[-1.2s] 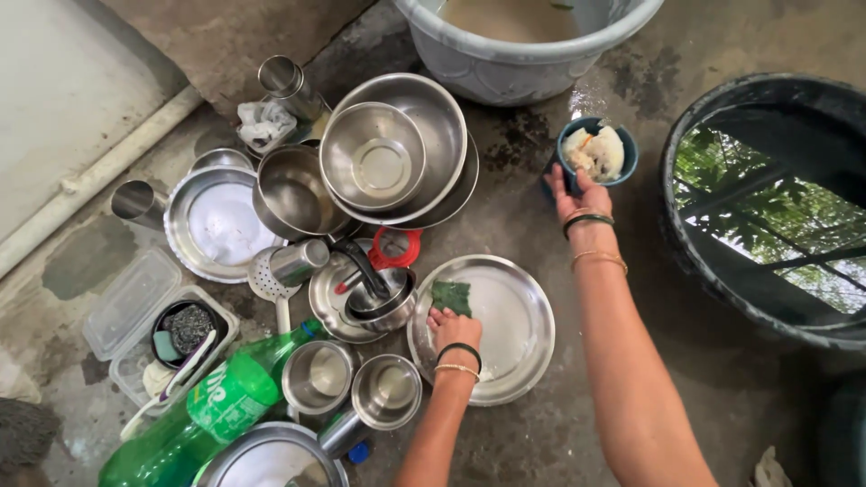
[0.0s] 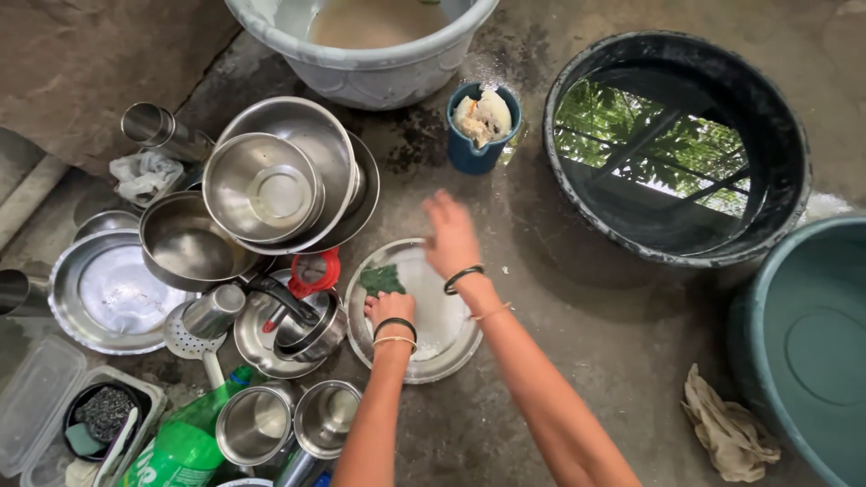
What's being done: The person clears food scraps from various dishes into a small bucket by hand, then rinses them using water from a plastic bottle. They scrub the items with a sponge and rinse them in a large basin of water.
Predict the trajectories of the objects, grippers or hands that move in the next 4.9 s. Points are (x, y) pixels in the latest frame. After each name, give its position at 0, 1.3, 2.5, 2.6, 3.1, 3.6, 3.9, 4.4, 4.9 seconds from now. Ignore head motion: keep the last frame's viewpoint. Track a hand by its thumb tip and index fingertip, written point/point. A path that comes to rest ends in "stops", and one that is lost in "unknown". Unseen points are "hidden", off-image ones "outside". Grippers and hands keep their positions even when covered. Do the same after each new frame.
black water basin: (675, 149) (694, 165) (647, 212) (657, 211) (619, 210) stops
green scrub pad: (382, 281) (396, 285) (396, 285) (396, 285) (396, 285) (396, 285) (396, 285) (425, 301) hidden
small steel bowl: (329, 418) (329, 418) (329, 418) (329, 418) (329, 418) (329, 418) (329, 418) (357, 386) (384, 351)
left hand: (396, 308)/(398, 306) (470, 271)/(467, 251) (539, 321)/(557, 282) (512, 328)/(525, 280) (415, 337)/(393, 311) (434, 280)/(447, 277) (425, 324)/(431, 309) (366, 375)/(361, 385) (376, 283)/(407, 298)
right hand: (437, 238)/(433, 203) (590, 225)/(592, 214) (572, 314)/(574, 295) (560, 314)/(566, 291) (505, 243)/(503, 226) (487, 231)/(499, 248) (418, 292)/(415, 290) (424, 308)/(419, 291) (383, 291)/(388, 290)

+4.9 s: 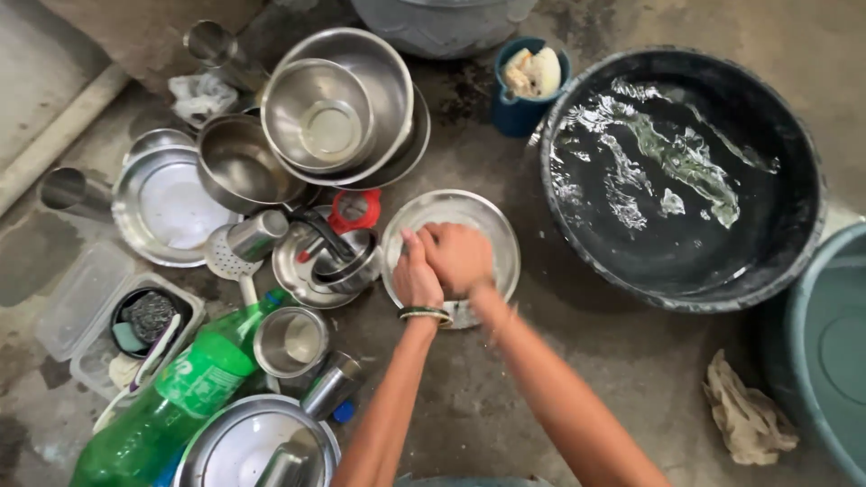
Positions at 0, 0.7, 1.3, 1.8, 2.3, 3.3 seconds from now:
small steel bowl: (415, 297) (453, 259) (441, 273) (432, 284) (427, 277) (446, 259)
left hand: (411, 233)/(437, 254) (428, 225)/(447, 232) (406, 238)/(445, 254) (392, 236)/(404, 238) (444, 244)/(429, 245) (444, 222)/(454, 228)
right hand: (421, 239)/(424, 240) (428, 223)/(434, 227) (421, 251)/(428, 240) (450, 234)/(431, 246) (413, 317)/(404, 308) (416, 293)/(418, 247)

